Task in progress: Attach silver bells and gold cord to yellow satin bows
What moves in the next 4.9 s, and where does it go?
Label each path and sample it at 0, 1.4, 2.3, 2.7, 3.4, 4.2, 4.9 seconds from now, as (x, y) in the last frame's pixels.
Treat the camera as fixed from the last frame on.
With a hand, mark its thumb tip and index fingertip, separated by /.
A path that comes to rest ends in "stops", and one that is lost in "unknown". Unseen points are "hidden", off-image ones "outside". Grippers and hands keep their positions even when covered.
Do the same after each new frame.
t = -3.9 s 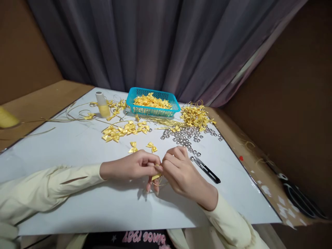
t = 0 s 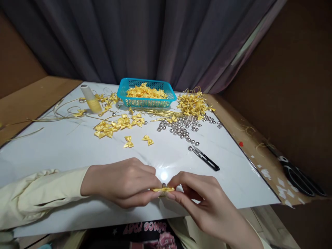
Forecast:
yellow satin bow with silver bell and gold cord loop: (163, 190) (160, 168) (158, 173) (160, 174) (159, 179) (161, 177) (160, 173)
left hand: (156, 192)/(153, 199) (160, 167)/(155, 177) (157, 176)/(155, 184) (161, 173)/(156, 181) (159, 178)/(157, 186) (159, 179)/(158, 186) (160, 174)/(155, 183)
right hand: (171, 191)/(170, 196) (166, 176)/(171, 187) (180, 166)/(187, 183) (168, 176)/(167, 161) (163, 177)/(164, 182) (166, 178)/(163, 180) (176, 175)/(175, 171)

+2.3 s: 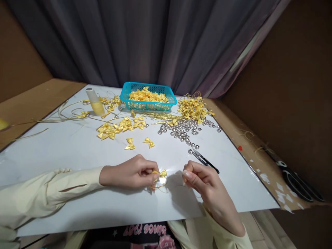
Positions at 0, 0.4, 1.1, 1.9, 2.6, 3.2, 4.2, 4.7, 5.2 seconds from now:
yellow satin bow with silver bell and gold cord loop: (160, 174) (161, 175) (160, 180) (162, 178) (161, 175) (159, 169) (160, 167) stops
sewing needle with yellow thread: (183, 176) hidden hidden hidden hidden (242, 181) outside (222, 178) (165, 173)
left hand: (158, 177)/(156, 185) (162, 175)/(158, 183) (161, 179)/(159, 188) (160, 180)/(159, 188) (161, 176)/(156, 184) (161, 168)/(153, 177) (159, 166)/(159, 175) (159, 164)/(160, 173) (161, 167)/(160, 177)
right hand: (181, 168)/(188, 184) (169, 177)/(169, 162) (165, 179)/(166, 183) (167, 179)/(164, 182) (177, 177)/(176, 173) (250, 184)/(241, 185) outside (237, 174)/(229, 179) (169, 177)/(167, 192)

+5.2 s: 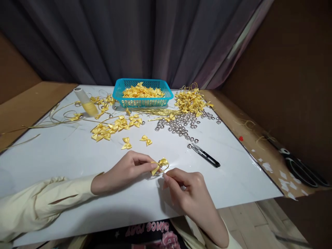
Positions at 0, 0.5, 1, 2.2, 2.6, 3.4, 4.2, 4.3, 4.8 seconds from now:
yellow satin bow with silver bell and gold cord loop: (159, 165) (159, 164) (159, 164) (159, 164) (158, 161) (158, 159) stops
left hand: (158, 166)/(158, 175) (157, 165)/(158, 174) (157, 164)/(155, 176) (156, 163)/(154, 176) (156, 163)/(152, 175) (154, 162)/(154, 174) stops
right hand: (167, 175)/(165, 191) (168, 176)/(167, 191) (167, 180)/(167, 196) (163, 177)/(161, 197) (162, 174)/(157, 189) (162, 175)/(157, 188) (161, 175)/(157, 190) stops

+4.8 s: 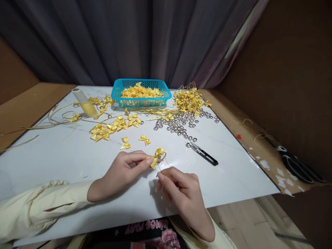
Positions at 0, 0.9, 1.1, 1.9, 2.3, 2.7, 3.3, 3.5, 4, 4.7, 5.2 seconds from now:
yellow satin bow with silver bell and gold cord loop: (158, 156) (162, 170) (161, 171) (160, 171) (160, 171) (160, 169) (160, 167) stops
left hand: (153, 159)/(156, 168) (159, 171)/(159, 180) (159, 172)/(158, 181) (158, 174)/(158, 181) (159, 175)/(158, 182) (161, 171)/(160, 180) (161, 167)/(159, 179) (160, 166)/(158, 179) (162, 166)/(159, 177) stops
right hand: (161, 174)/(159, 190) (168, 169)/(162, 173) (167, 169)/(161, 173) (167, 169)/(160, 173) (167, 169)/(159, 173) (166, 169)/(160, 172) (166, 166)/(158, 171) (166, 166)/(157, 169) (167, 166)/(159, 169) (166, 177)/(162, 187) (176, 170)/(166, 173)

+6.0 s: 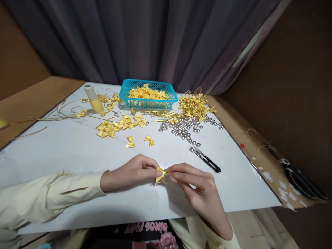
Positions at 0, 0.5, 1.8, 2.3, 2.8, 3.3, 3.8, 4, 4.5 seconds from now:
yellow satin bow with silver bell and gold cord loop: (163, 174) (163, 174) (164, 168) stops
sewing needle with yellow thread: hidden hidden (164, 176) (164, 172) (165, 170) stops
left hand: (164, 174)/(161, 183) (164, 173)/(162, 183) (164, 167)/(163, 177) (163, 166)/(163, 174) (163, 164)/(165, 171) (163, 164)/(165, 171) (163, 164)/(165, 173) (163, 164)/(162, 176) (163, 165)/(160, 176)
right hand: (179, 176)/(164, 180) (178, 175)/(165, 179) (169, 183)/(166, 197) (165, 176)/(163, 192) (169, 174)/(161, 183) (170, 174)/(161, 181) (173, 176)/(161, 181) (176, 178)/(163, 183) (177, 182)/(167, 188)

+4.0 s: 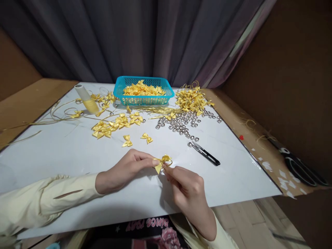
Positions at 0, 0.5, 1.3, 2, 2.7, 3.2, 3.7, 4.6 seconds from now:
right hand: (174, 174)/(161, 180) (176, 177)/(166, 184) (177, 177)/(170, 185) (169, 171)/(162, 180) (167, 172)/(160, 180) (169, 171)/(162, 179) (172, 176)/(166, 187) (173, 180)/(169, 189)

